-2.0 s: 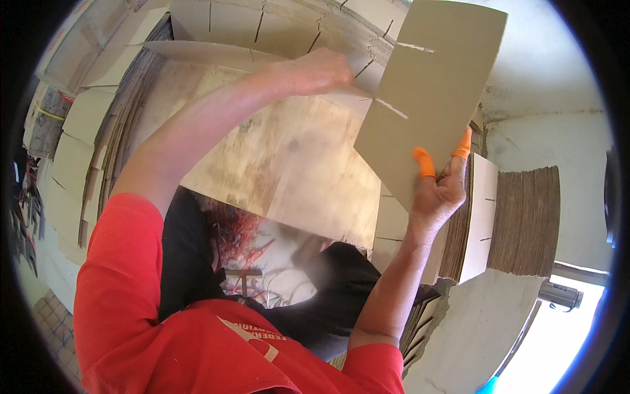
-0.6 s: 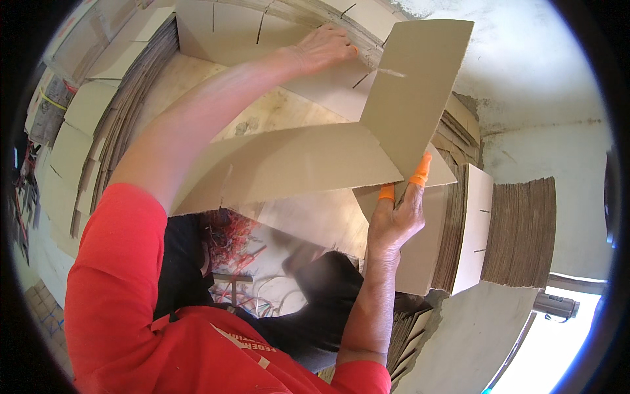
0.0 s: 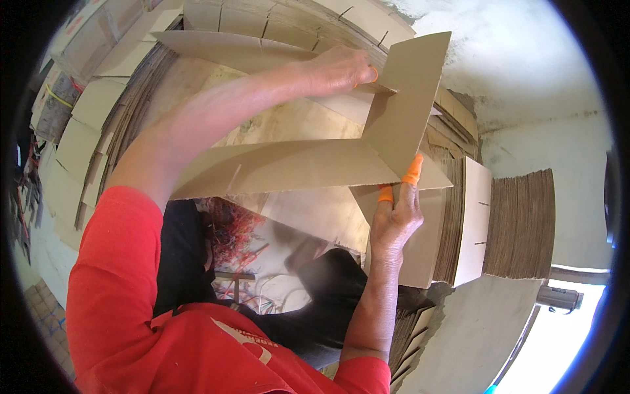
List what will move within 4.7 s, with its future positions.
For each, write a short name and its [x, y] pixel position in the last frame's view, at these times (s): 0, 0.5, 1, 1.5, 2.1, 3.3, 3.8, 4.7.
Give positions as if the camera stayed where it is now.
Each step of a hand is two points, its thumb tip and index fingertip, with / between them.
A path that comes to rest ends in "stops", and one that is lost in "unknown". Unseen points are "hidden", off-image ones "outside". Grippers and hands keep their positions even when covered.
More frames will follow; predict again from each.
short slotted cardboard divider: [399, 128] [393, 153] [378, 169] [362, 185] [366, 193] [355, 257] [361, 244] [374, 216]
long slotted cardboard strip: [293, 165] [287, 192] [277, 203] [282, 197] [273, 177] [212, 150] [218, 148] [284, 183]
long slotted cardboard strip: [266, 57] [269, 65] [256, 95] [288, 123] [283, 119] [234, 102] [240, 99] [289, 134]
short slotted cardboard divider: hidden hidden hidden [420, 231] [414, 216] [351, 167] [331, 164] [321, 190]
left hand: [355, 76]/[360, 76] [344, 92]/[350, 92] [343, 108]/[349, 107] [320, 161]/[329, 126] [237, 157]/[239, 146] [283, 165]/[283, 158] [286, 160]/[290, 154] [267, 165]/[272, 146]
right hand: [383, 183]/[419, 156] [389, 212]/[414, 175] [377, 220]/[403, 186] [375, 225]/[387, 195] [430, 242]/[442, 243] [382, 177]/[396, 145] [349, 157]/[361, 123] [428, 241]/[446, 236]

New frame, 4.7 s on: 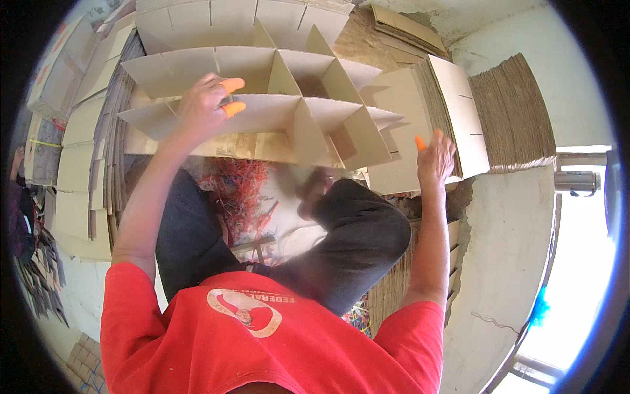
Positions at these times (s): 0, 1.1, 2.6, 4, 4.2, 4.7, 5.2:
short slotted cardboard divider: [352, 116] [354, 149] [317, 63] [350, 143] [342, 144] [338, 144] [339, 139]
long slotted cardboard strip: [261, 113] [221, 118] [222, 109] [204, 111] [189, 126] stops
long slotted cardboard strip: [251, 71] [185, 69] [196, 60] [181, 67] [153, 70] [142, 69] [142, 69]
short slotted cardboard divider: [295, 108] [307, 151] [302, 129] [302, 141] [296, 140] stops
short slotted cardboard divider: [406, 128] [257, 48] [243, 96] [251, 145] [250, 147] [245, 145] [245, 144]
short slotted cardboard divider: hidden hidden [381, 107] [192, 43] [147, 73] [130, 77] [113, 84]
left hand: [241, 103]/[240, 85] [205, 103]/[208, 95] [206, 94]/[209, 87] [171, 105]/[167, 96] [173, 102]/[170, 96] [179, 98]/[173, 99] [179, 97]/[176, 98]
right hand: [422, 141]/[437, 132] [300, 55]/[307, 2] [250, 105]/[244, 76] [293, 26]/outside [228, 36]/outside [202, 39]/outside [180, 37]/[174, 3]

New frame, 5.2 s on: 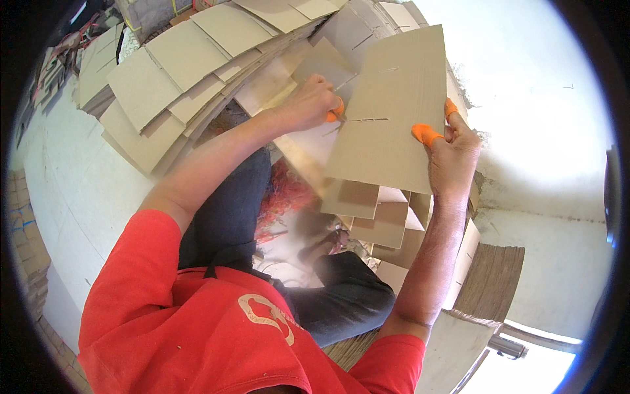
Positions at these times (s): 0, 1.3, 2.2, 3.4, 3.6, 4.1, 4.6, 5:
short slotted cardboard divider: [407, 244] [421, 193] hidden hidden hidden hidden hidden hidden
long slotted cardboard strip: [317, 143] [352, 158] hidden hidden hidden hidden hidden hidden
long slotted cardboard strip: [330, 64] [374, 117] hidden hidden hidden hidden hidden hidden
short slotted cardboard divider: [382, 225] [391, 197] hidden hidden hidden hidden hidden hidden
short slotted cardboard divider: [350, 199] [362, 180] hidden hidden hidden hidden hidden hidden
short slotted cardboard divider: [394, 113] [324, 138] hidden hidden hidden hidden hidden hidden
short slotted cardboard divider: hidden hidden [471, 271] [495, 262] [494, 225] [482, 176] [477, 171] [475, 175]
left hand: [335, 118]/[331, 115] [333, 121]/[377, 106] [240, 30]/[272, 12] [312, 83]/[321, 66] [394, 106]/[409, 90] [416, 111]/[425, 109] [422, 116]/[426, 115] [414, 119]/[423, 121]
right hand: [422, 127]/[436, 98] [418, 165]/[435, 165] [439, 253]/[453, 244] [479, 289]/[488, 285] [489, 250]/[500, 252] [466, 207]/[480, 208] [464, 201]/[477, 202] [461, 205]/[476, 205]

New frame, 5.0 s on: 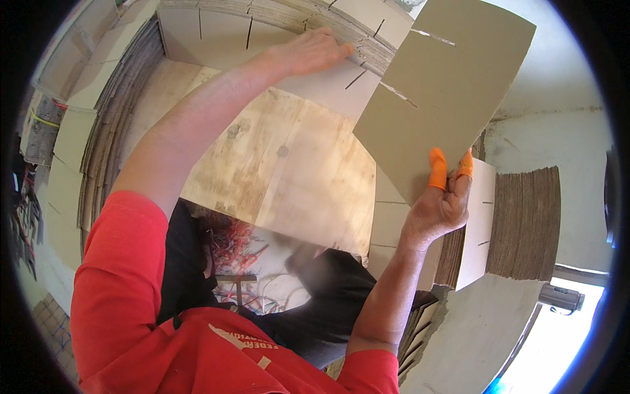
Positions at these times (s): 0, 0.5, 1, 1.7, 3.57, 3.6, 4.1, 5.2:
short slotted cardboard divider: [443, 97] [423, 100] [395, 113] [403, 111] [364, 184] [362, 183] [365, 206] [365, 206]
long slotted cardboard strip: [268, 49] [247, 65] [259, 120] [294, 159] [266, 219] [267, 220] [273, 219] [254, 216]
long slotted cardboard strip: hidden [266, 46] [266, 46] [265, 48] [264, 130] [263, 133] [266, 127] [266, 127]
short slotted cardboard divider: hidden hidden hidden hidden [481, 241] [481, 241] [476, 223] [500, 211]
left hand: [324, 60]/[338, 55] [333, 88]/[340, 91] [353, 134]/[346, 129] [321, 57]/[333, 37] [325, 130]/[331, 118] [324, 130]/[331, 115] [224, 200]/[237, 165] [234, 204]/[239, 172]
right hand: [437, 157]/[463, 148] [420, 158]/[441, 147] [395, 167]/[428, 144] [386, 169]/[417, 152] [378, 225]/[384, 190] [378, 224]/[383, 190] [454, 250]/[468, 253] [483, 243]/[483, 249]

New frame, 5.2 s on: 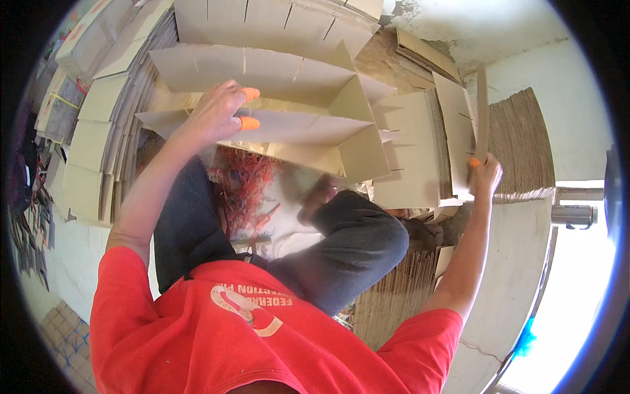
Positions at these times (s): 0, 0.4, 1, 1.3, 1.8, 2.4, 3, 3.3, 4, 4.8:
short slotted cardboard divider: [358, 120] [363, 170] [370, 176] [374, 170] [372, 169] [373, 170] [372, 169] [373, 171] [359, 125] [366, 174]
long slotted cardboard strip: [268, 127] [262, 120] [243, 119] [242, 117] [239, 114] [231, 113] [232, 111] [237, 114] [274, 122] [246, 123]
long slotted cardboard strip: [266, 74] [254, 69] [243, 67] [245, 65] [245, 66] [242, 66] [238, 64] [241, 66] [271, 78] [242, 72]
short slotted cardboard divider: [481, 118] [394, 80] [350, 84] [347, 77] [348, 70] [319, 86] [318, 92] [319, 94] [310, 113] [307, 172]
short slotted cardboard divider: hidden hidden hidden hidden hidden [450, 130] [450, 130] [450, 130] [459, 133] [325, 71]
left hand: [250, 121]/[255, 93] [264, 107]/[265, 98] [263, 107]/[266, 99] [274, 108]/[279, 101] [276, 107]/[281, 99] [280, 106]/[284, 99] [276, 102]/[280, 95] [277, 108]/[282, 100] [268, 111]/[268, 97] [237, 109]/[240, 98]
right hand: [478, 158]/[480, 164] [439, 106]/[469, 49] [392, 107]/[406, 49] [386, 96]/[398, 44] [385, 87]/[398, 37] [353, 106]/[352, 55] [345, 107]/[354, 57] [365, 125]/[358, 80] [439, 155]/[465, 139] [404, 94]/[417, 50]

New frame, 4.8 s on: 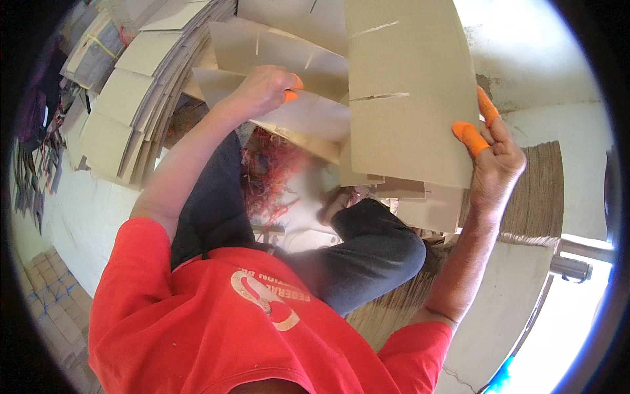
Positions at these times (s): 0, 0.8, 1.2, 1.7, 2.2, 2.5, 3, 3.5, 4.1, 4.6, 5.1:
short slotted cardboard divider: [402, 188] [403, 178] [405, 179] [403, 105] [410, 128] [410, 134] [408, 137] [405, 170] [386, 176] [397, 109] [397, 119]
long slotted cardboard strip: [300, 113] [291, 113] [291, 113] [293, 110] [308, 106] [325, 114] [319, 110] [267, 105] [252, 105] [261, 93] [297, 100]
long slotted cardboard strip: [300, 61] [283, 49] [282, 48] [287, 46] [312, 59] [332, 70] [322, 65] [257, 41] [238, 33] [242, 31] [292, 46]
short slotted cardboard divider: [354, 175] [363, 171] [364, 172] [366, 165] [370, 101] [371, 118] [368, 124] [364, 158] [358, 150] [348, 164] [360, 99]
short slotted cardboard divider: [411, 91] [366, 66] [355, 68] [315, 76] [320, 94] [329, 98] [323, 106] [298, 150] [286, 143] [283, 140] [289, 106]
short slotted cardboard divider: hidden hidden hidden [486, 171] [486, 171] [489, 172] [506, 135] [291, 41] [241, 41] [226, 65] [233, 82]
left hand: [294, 97]/[298, 87] [295, 90]/[303, 84] [300, 91]/[304, 86] [303, 90]/[308, 83] [300, 89]/[303, 80] [293, 89]/[301, 73] [270, 83]/[274, 62] [250, 79]/[254, 68] [259, 75]/[260, 69] [259, 73]/[259, 69] [254, 75]/[266, 50]
right hand: [463, 128]/[481, 92] [426, 95]/[439, 60] [412, 96]/[425, 61] [351, 100]/[355, 61] [337, 123]/[359, 89] [468, 191]/[489, 184] [515, 168]/[532, 151] [388, 58]/[399, 18] [341, 48]/[344, 13] [291, 61]/[289, 39] [273, 90]/[284, 75]

